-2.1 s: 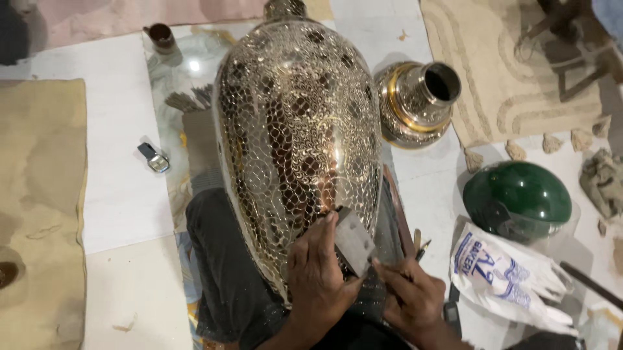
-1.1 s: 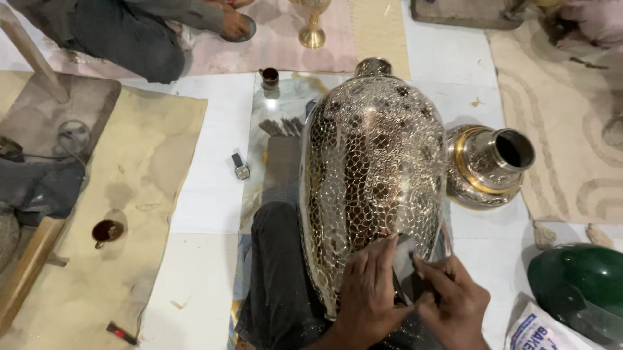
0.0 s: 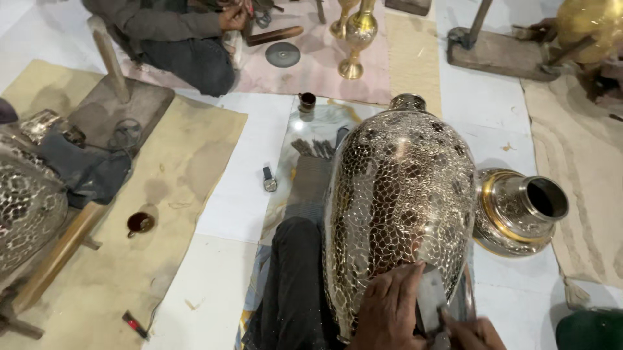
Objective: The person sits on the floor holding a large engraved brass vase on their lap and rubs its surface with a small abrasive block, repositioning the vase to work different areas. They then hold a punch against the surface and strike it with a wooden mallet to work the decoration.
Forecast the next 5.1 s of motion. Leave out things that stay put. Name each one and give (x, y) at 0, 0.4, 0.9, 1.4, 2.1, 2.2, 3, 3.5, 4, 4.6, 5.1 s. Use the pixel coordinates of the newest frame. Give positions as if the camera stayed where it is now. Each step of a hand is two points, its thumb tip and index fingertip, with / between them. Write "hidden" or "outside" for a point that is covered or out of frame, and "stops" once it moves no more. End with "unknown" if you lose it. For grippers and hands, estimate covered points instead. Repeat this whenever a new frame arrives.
thin metal engraving chisel: (445, 319) (446, 321) (436, 298) (438, 307) (432, 292) (434, 298) (437, 293) (450, 341) (446, 333) (443, 315) (450, 344)
left hand: (442, 329)/(411, 263) (444, 313)/(411, 258) (435, 326)/(410, 261) (427, 307)/(408, 261) (410, 287)/(406, 260) (409, 280)/(409, 256) (427, 305)/(406, 260) (445, 337)/(413, 266) (436, 340)/(415, 268) (447, 343)/(416, 267) (449, 330)/(415, 265)
right hand: (449, 326)/(446, 310) (443, 309)/(449, 315) (446, 303)/(457, 305) (441, 312)/(448, 282) (446, 308)/(438, 286) (446, 310)/(437, 287) (442, 321)/(437, 290) (458, 346)/(448, 313) outside/(445, 311) (447, 343)/(443, 307) outside/(446, 314)

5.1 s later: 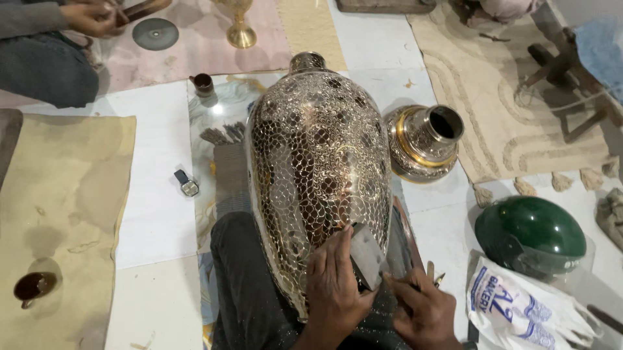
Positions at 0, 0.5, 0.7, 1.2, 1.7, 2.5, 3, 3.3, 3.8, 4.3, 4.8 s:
grey rectangular sharpening stone: (366, 255) (364, 254) (359, 253) (357, 255) (354, 248) (355, 247) (356, 246) (356, 245) (363, 258) stops
thin metal engraving chisel: (389, 282) (376, 264) (368, 242) (363, 247) (362, 256) (365, 262) (365, 264) (365, 263) (385, 272) (386, 277) (388, 278)
left hand: (385, 271)/(343, 225) (381, 286)/(343, 228) (385, 279)/(338, 225) (373, 281)/(347, 235) (372, 277)/(351, 240) (365, 281)/(356, 242) (365, 278)/(355, 244) (366, 279)/(353, 245) (380, 285)/(342, 242) (372, 285)/(345, 243) (380, 283)/(347, 243)
right hand: (396, 288)/(380, 258) (385, 280)/(373, 248) (380, 245)/(367, 229) (370, 246)/(360, 237) (366, 260)/(357, 251) (367, 267)/(362, 254) (364, 271)/(361, 257) (361, 272)/(360, 257) (381, 276)/(385, 263) (381, 279)/(382, 268) (382, 280)/(383, 273)

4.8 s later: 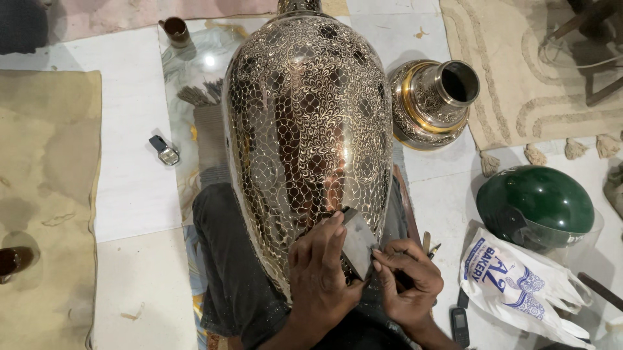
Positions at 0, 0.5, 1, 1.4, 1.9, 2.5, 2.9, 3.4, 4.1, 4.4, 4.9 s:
thin metal engraving chisel: (383, 259) (380, 245) (387, 259) (391, 267) (393, 268) (387, 245) (385, 246) (391, 273) (382, 234) (381, 235) (385, 249)
left hand: (373, 265)/(338, 228) (371, 273)/(339, 227) (378, 266)/(339, 223) (378, 261)/(338, 222) (376, 262)/(342, 219) (387, 267)/(340, 220) (381, 268)/(342, 222) (382, 263)/(344, 222) (382, 267)/(343, 224) (381, 269)/(346, 227) (386, 272)/(346, 229)
right hand: (376, 260)/(378, 253) (380, 255)/(378, 245) (384, 260)/(379, 250) (383, 259)/(379, 252) (386, 254)/(385, 243) (386, 256)/(379, 247) (383, 253)/(377, 247) (384, 259)/(382, 252) (384, 250)/(380, 244) (383, 252)/(377, 248) (382, 258)/(376, 255)

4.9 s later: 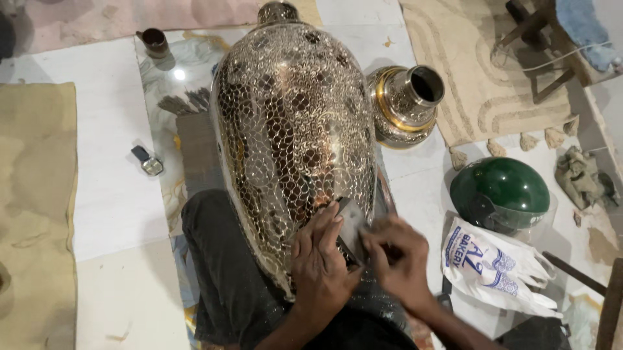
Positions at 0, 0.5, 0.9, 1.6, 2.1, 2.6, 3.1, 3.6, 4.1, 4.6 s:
thin metal engraving chisel: (373, 238) (381, 259) (380, 259) (378, 241) (382, 257) (377, 239) (365, 221) (373, 242) (383, 251) (371, 226)
left hand: (376, 257)/(338, 219) (374, 250)/(339, 219) (368, 247)/(340, 237) (370, 252)/(339, 240) (366, 246)/(338, 240) (371, 247)/(338, 238) (374, 248)/(336, 237) (365, 238)/(334, 232) (372, 243)/(337, 235) (377, 253)/(340, 239)
right hand: (370, 247)/(365, 244) (374, 247)/(369, 241) (374, 246)/(370, 243) (372, 245)/(368, 243) (378, 250)/(374, 243) (371, 242)/(370, 239) (367, 236)/(364, 229) (369, 240)/(360, 231) (372, 240)/(369, 240) (371, 238)/(368, 233)

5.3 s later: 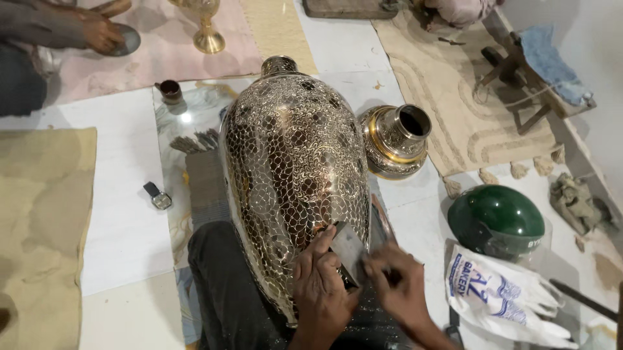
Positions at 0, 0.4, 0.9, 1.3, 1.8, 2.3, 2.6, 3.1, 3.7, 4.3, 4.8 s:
thin metal engraving chisel: (375, 263) (373, 256) (367, 250) (373, 261) (380, 280) (365, 248) (372, 251) (360, 265) stops
left hand: (377, 277)/(338, 261) (374, 277)/(338, 262) (371, 279)/(334, 265) (373, 279)/(338, 260) (373, 273)/(338, 262) (372, 279)/(337, 266) (363, 271)/(333, 254) (363, 278)/(333, 245) (355, 281)/(348, 250) stops
right hand: (368, 263)/(366, 260) (369, 264)/(366, 263) (368, 265)/(366, 262) (371, 269)/(366, 262) (371, 269)/(366, 264) (357, 251)/(356, 253) (371, 254)/(365, 244) (364, 269)/(357, 264) (360, 274)/(356, 265) stops

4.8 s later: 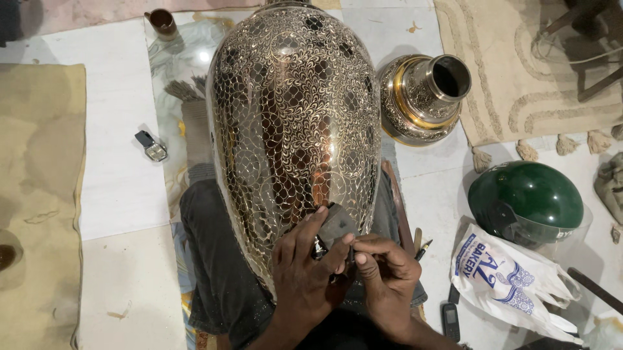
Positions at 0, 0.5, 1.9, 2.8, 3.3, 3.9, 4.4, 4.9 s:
grey rectangular sharpening stone: (338, 229) (345, 240) (345, 246) (348, 242) (348, 239) (344, 237) stops
thin metal engraving chisel: (358, 251) (369, 253) (368, 264) (374, 274) (374, 264) (362, 247) (372, 262) (363, 242)
left hand: (352, 262)/(348, 234) (359, 258)/(322, 224) (357, 269)/(330, 238) (358, 271)/(325, 230) (371, 264)/(329, 228) (365, 251)/(321, 221) (365, 254)/(326, 221) (350, 240)/(323, 213)
right hand: (358, 255)/(353, 246) (372, 260)/(371, 248) (373, 265)/(368, 261) (378, 265)/(368, 252) (387, 263)/(375, 254) (378, 264)/(364, 245) (374, 248)/(363, 243) (376, 244)/(365, 230)

